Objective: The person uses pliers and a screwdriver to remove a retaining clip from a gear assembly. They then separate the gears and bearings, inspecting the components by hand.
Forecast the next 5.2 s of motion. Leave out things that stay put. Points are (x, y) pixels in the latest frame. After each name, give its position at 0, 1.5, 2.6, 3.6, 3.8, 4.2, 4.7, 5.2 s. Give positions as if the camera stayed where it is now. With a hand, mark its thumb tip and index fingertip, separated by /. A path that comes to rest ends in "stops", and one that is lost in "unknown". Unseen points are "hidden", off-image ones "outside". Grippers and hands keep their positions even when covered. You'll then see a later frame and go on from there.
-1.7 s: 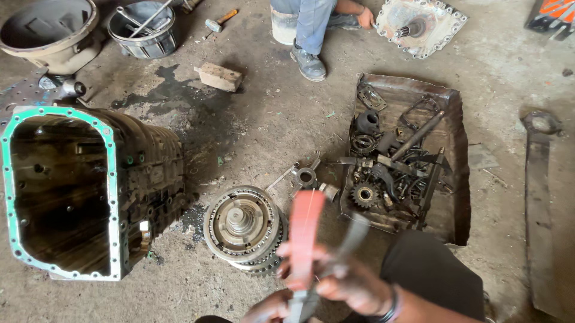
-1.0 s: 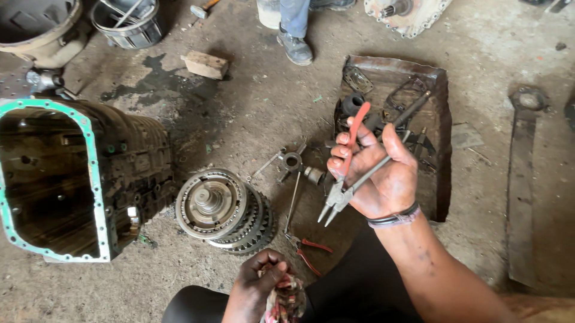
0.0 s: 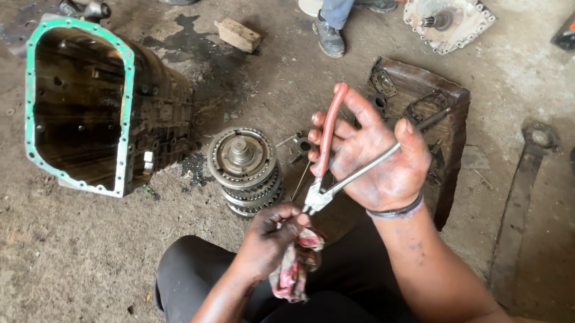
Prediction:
snap ring pliers with one red handle: (328, 168) (263, 100) (252, 116) (265, 100) (264, 103) (268, 100) (291, 110) hidden
dirty red and white rag: (295, 265) (241, 210) (245, 213) (243, 210) (241, 212) (241, 200) (234, 198) (229, 217)
steel gear shaft assembly: (245, 169) (260, 159) (256, 161) (255, 168) (256, 170) (255, 167) (258, 166) (245, 175)
left hand: (306, 221)/(307, 227) (263, 181)/(218, 141) (267, 182)/(219, 141) (264, 180)/(210, 138) (265, 180)/(223, 138) (254, 162)/(234, 153) (251, 157)/(231, 154) (213, 165)/(206, 182)
right hand: (406, 126)/(338, 91) (259, 72)/(246, 50) (229, 72)/(236, 74) (260, 38)/(267, 56) (266, 49)/(253, 57) (281, 53)/(255, 54) (281, 72)/(265, 63) (233, 134)/(233, 135)

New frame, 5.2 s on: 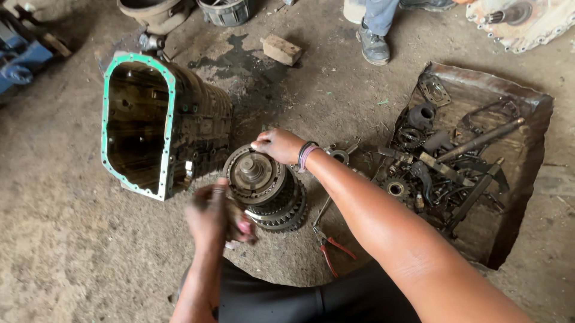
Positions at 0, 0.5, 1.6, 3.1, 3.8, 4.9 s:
snap ring pliers with one red handle: hidden hidden (310, 186) (243, 113) (239, 124) (223, 90)
dirty red and white rag: (240, 228) (266, 222) (229, 207) (237, 208) (237, 211) (241, 208)
steel gear shaft assembly: (264, 186) (260, 174) (257, 175) (264, 176) stops
left hand: (227, 177)/(223, 192) (243, 173)/(236, 178) (233, 154)/(240, 155) (233, 149)/(231, 165) stops
right hand: (253, 145)/(256, 145) (259, 142)/(271, 145) (295, 135)/(299, 132) (232, 94)/(208, 70) (218, 110)/(198, 88) (211, 98)/(215, 96)

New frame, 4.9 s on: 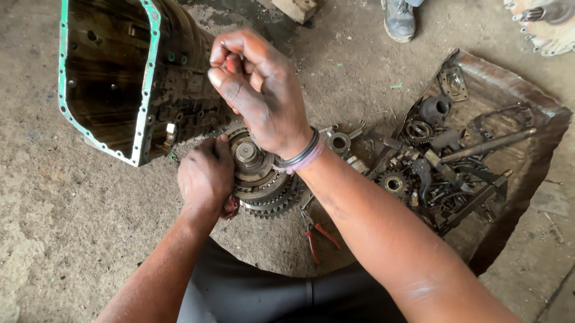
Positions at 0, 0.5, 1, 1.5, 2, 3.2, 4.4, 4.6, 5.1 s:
snap ring pliers with one red handle: (233, 65) (269, 125) (247, 139) (244, 128) (256, 124) (249, 125) (236, 132) (242, 131) (244, 136)
dirty red and white rag: (230, 207) (237, 200) (238, 201) (239, 201) (239, 201) (237, 202) (245, 202) (245, 201) (246, 197)
right hand: (214, 74)/(219, 71) (270, 90)/(268, 64) (260, 132)/(264, 52) (261, 97)/(247, 37) (278, 86)/(265, 32) (266, 92)/(249, 41) (219, 81)/(222, 74) (221, 77)/(229, 71) (224, 74)/(245, 78)

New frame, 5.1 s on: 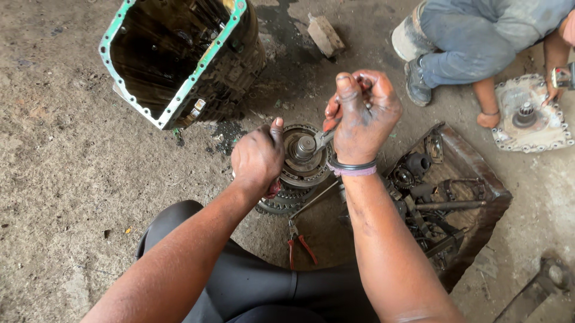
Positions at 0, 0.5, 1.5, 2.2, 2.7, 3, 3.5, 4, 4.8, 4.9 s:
snap ring pliers with one red handle: (328, 131) (328, 133) (340, 130) (344, 131) (336, 120) (334, 119) (331, 125) (331, 131) (344, 133) (344, 134)
right hand: (344, 75)/(351, 85) (355, 90)/(359, 92) (404, 85)/(383, 88) (405, 81)/(382, 93) (373, 73)/(366, 49) (367, 76)/(361, 48) (344, 85)/(352, 72) (347, 80)/(357, 94) (399, 93)/(379, 86) (402, 93)/(381, 87)

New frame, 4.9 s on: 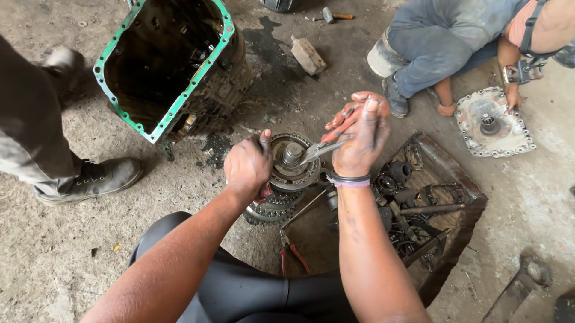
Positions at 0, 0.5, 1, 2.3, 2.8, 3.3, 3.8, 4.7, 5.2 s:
snap ring pliers with one red handle: (327, 143) (327, 142) (328, 135) (341, 117) (350, 149) (353, 125) (267, 119) (324, 109) (384, 108)
dirty red and white rag: (264, 192) (264, 191) (267, 190) (286, 248) stops
steel gear shaft assembly: (287, 174) (286, 172) (287, 171) (306, 164) stops
left hand: (267, 129)/(261, 144) (266, 128)/(262, 147) (268, 127)/(262, 143) (356, 146)/(340, 89) (376, 88)/(373, 86) (364, 87)/(347, 106) (259, 60)/(252, 64) (325, 105)/(323, 61) (389, 120)/(372, 75)
right hand: (377, 103)/(358, 98) (382, 101)/(364, 98) (361, 95)/(372, 73) (321, 106)/(368, 70) (334, 145)/(378, 99) (338, 163)/(351, 145) (341, 157)/(341, 153) (396, 161)/(374, 153) (369, 161)/(351, 156)

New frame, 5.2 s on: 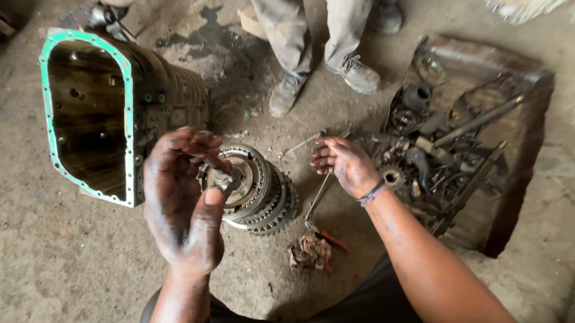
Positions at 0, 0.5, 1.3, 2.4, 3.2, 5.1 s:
snap ring pliers with one red handle: (214, 168) (229, 171) (217, 136) hidden hidden hidden
left hand: (214, 189)/(184, 139) (203, 168)/(188, 122) (242, 158)/(209, 122) (232, 152)/(225, 138) (224, 154)/(221, 141) (251, 142)/(240, 132)
right hand: (335, 143)/(319, 144) (319, 155)/(313, 158) (237, 167)/(232, 121) (168, 142)/(183, 147) (172, 150)/(186, 152) (197, 149)/(211, 144)

